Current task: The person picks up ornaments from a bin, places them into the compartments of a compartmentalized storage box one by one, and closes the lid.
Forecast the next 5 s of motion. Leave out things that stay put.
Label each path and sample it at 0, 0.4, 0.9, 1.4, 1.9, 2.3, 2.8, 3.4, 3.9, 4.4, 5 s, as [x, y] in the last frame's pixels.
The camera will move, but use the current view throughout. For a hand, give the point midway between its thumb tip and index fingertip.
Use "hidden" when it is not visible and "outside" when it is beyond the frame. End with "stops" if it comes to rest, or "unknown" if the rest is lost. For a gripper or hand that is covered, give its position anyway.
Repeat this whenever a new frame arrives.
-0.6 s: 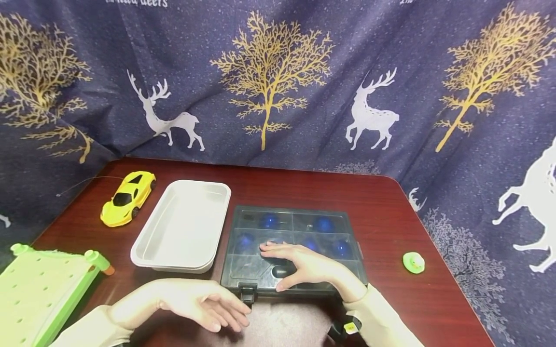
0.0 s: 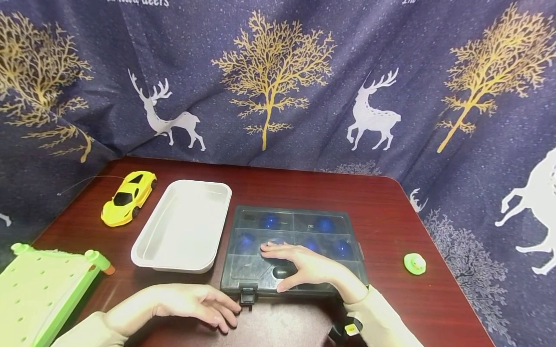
left hand: [228, 317] [231, 315] [232, 316] [232, 313] [233, 309] [242, 283] [252, 289] [253, 288] [253, 287] [256, 284] [305, 278]

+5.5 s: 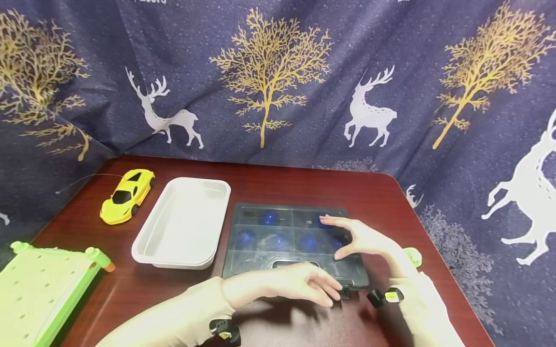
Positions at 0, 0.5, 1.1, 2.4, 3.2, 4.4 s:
left hand: [335, 299] [334, 321] [336, 316] [345, 292] stops

